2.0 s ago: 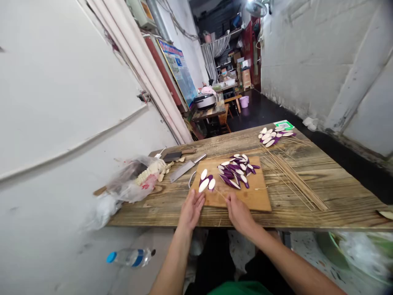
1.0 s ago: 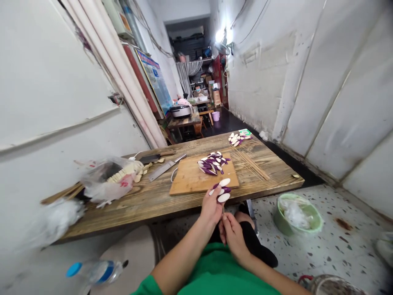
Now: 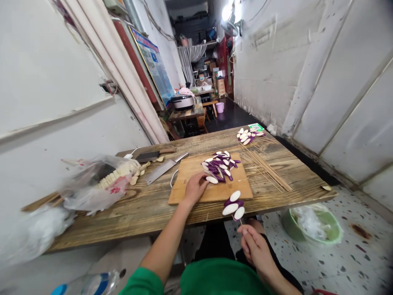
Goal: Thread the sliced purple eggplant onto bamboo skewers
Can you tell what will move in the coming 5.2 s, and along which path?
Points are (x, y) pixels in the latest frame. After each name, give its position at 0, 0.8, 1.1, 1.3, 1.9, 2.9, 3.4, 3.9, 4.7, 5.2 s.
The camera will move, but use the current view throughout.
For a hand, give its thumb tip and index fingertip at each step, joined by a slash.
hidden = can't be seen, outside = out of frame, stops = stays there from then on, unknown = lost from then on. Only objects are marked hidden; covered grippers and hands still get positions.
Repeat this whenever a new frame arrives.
bamboo skewer loaded with eggplant slices: (239, 214) (225, 218) (224, 220) (224, 221) (225, 221) (228, 220) (228, 220) (224, 219) (223, 219) (224, 216)
small oval eggplant slice: (233, 197) (217, 201) (215, 204) (215, 205) (217, 204) (219, 203) (220, 203) (216, 202) (216, 202) (217, 199)
long oval eggplant slice: (211, 179) (206, 181) (204, 183) (203, 184) (204, 184) (207, 185) (198, 183) (204, 183) (204, 185) (207, 187)
left hand: (208, 181)/(208, 175) (203, 182)/(206, 181) (200, 185)/(202, 183) (199, 185)/(201, 183) (201, 185)/(203, 184) (205, 186)/(206, 184) (201, 184)/(197, 181) (199, 184)/(200, 183) (202, 187)/(202, 186) (207, 188)/(206, 187)
right hand: (242, 228)/(238, 233) (230, 232)/(228, 238) (229, 235)/(226, 240) (229, 235)/(226, 239) (231, 234)/(226, 236) (235, 233)/(229, 234) (236, 234)/(230, 236) (231, 233)/(225, 233) (230, 232)/(226, 233) (230, 228)/(225, 229)

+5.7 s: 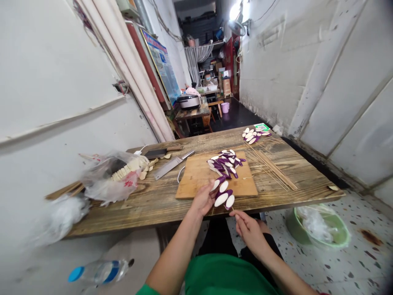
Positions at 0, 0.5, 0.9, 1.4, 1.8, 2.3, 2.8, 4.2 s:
bamboo skewer loaded with eggplant slices: (229, 203) (229, 206) (234, 200) (234, 198) (231, 199) (230, 199) (228, 200) (256, 136)
small oval eggplant slice: (223, 187) (225, 190) (231, 184) (234, 183) (230, 184) (230, 185) (227, 185) hidden
long oval eggplant slice: (217, 184) (219, 187) (225, 181) (228, 179) (224, 180) (223, 180) (220, 181) hidden
left hand: (214, 180)/(219, 181) (221, 183)/(221, 183) (220, 170)/(229, 177) (232, 189)/(232, 180) (226, 191)/(226, 180) (225, 191)/(226, 181) (225, 185)/(225, 181) (202, 182)/(202, 180)
right hand: (235, 214)/(229, 216) (235, 218)/(229, 221) (238, 211)/(233, 213) (234, 210)/(229, 211) (230, 210)/(227, 213) (230, 211)/(227, 213) (230, 211)/(226, 213) (260, 141)/(261, 143)

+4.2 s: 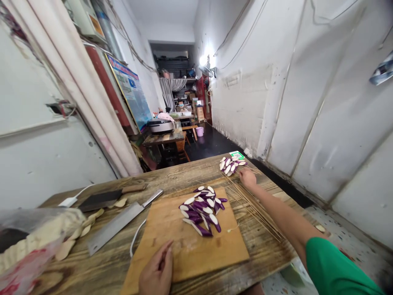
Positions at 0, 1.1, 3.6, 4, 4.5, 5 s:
left hand: (171, 251)/(171, 243) (201, 234)/(207, 226) unknown
right hand: (239, 173)/(240, 175) (255, 203)/(255, 206) (342, 265)/(340, 268) outside (331, 278)/(322, 267) (253, 223)/(258, 223)

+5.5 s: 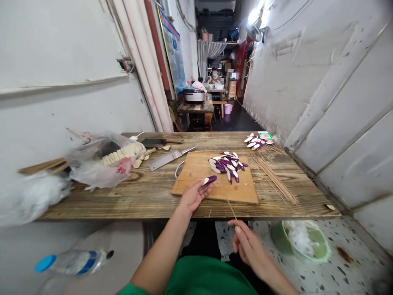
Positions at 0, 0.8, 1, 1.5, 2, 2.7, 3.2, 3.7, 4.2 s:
thin bamboo skewer: (235, 218) (229, 217) (228, 217) (231, 219) (233, 221) (235, 207) (240, 207) (233, 209) (233, 211)
long purple eggplant slice: (209, 180) (216, 183) (215, 183) (220, 186) (225, 188) (231, 198) (236, 200) (230, 204) (229, 206)
oval eggplant slice: hidden hidden hidden hidden hidden hidden (218, 166) (219, 177) (214, 177)
left hand: (204, 181)/(206, 180) (213, 182)/(213, 182) (213, 182)/(212, 182) (217, 184)/(217, 186) (221, 187)/(221, 188) (229, 192)/(229, 192) (220, 171)/(221, 169) (218, 177)/(217, 176) (215, 177)/(214, 174)
right hand: (236, 229)/(230, 227) (235, 233)/(226, 229) (234, 233)/(226, 228) (233, 226)/(227, 217) (234, 224)/(226, 216) (238, 210)/(233, 214) (243, 212)/(237, 215) (236, 216)/(231, 218) (236, 217)/(231, 219)

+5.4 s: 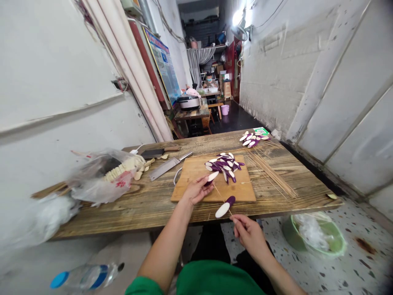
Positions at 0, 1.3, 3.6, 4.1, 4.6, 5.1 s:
thin bamboo skewer: (230, 211) (229, 212) hidden (212, 218) (248, 205) (241, 212)
long purple eggplant slice: (225, 207) (225, 209) hidden (209, 218) (246, 202) (239, 211)
oval eggplant slice: (212, 177) (214, 180) hidden (208, 199) (249, 193) (239, 201)

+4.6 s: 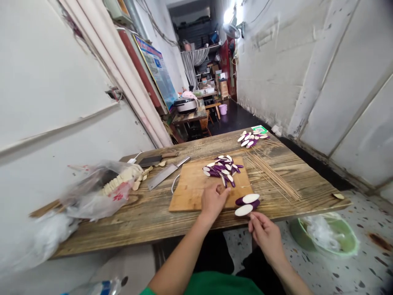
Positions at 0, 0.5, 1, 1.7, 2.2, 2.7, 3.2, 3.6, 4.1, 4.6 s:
thin bamboo skewer: (247, 212) (241, 221) (229, 224) (228, 224) (226, 224) (228, 224) (231, 226) (231, 227) (238, 218) (240, 215)
long purple eggplant slice: (246, 210) (238, 220) (227, 224) (226, 227) (224, 226) (226, 227) (229, 228) (228, 226) (235, 214) (238, 212)
oval eggplant slice: (248, 199) (238, 209) (226, 212) (225, 214) (224, 213) (226, 215) (228, 214) (228, 214) (236, 203) (239, 201)
small purple eggplant slice: hidden (205, 185) (207, 189) (205, 189) (206, 189) (208, 190) (210, 194) (214, 198) (230, 200) (232, 199)
left hand: (229, 189)/(224, 187) (203, 189)/(208, 185) (208, 192)/(206, 190) (205, 188)/(202, 188) (204, 189)/(205, 187) (206, 190)/(206, 188) (212, 194)/(210, 193) (217, 197)/(215, 198) (208, 185)/(207, 182) (209, 178)/(209, 173)
right hand: (250, 215)/(247, 215) (244, 225)/(241, 230) (230, 227)/(232, 234) (229, 230)/(228, 235) (228, 231)/(229, 234) (229, 231)/(230, 236) (234, 230)/(233, 237) (232, 228)/(231, 233) (239, 218)/(237, 222) (241, 216)/(240, 222)

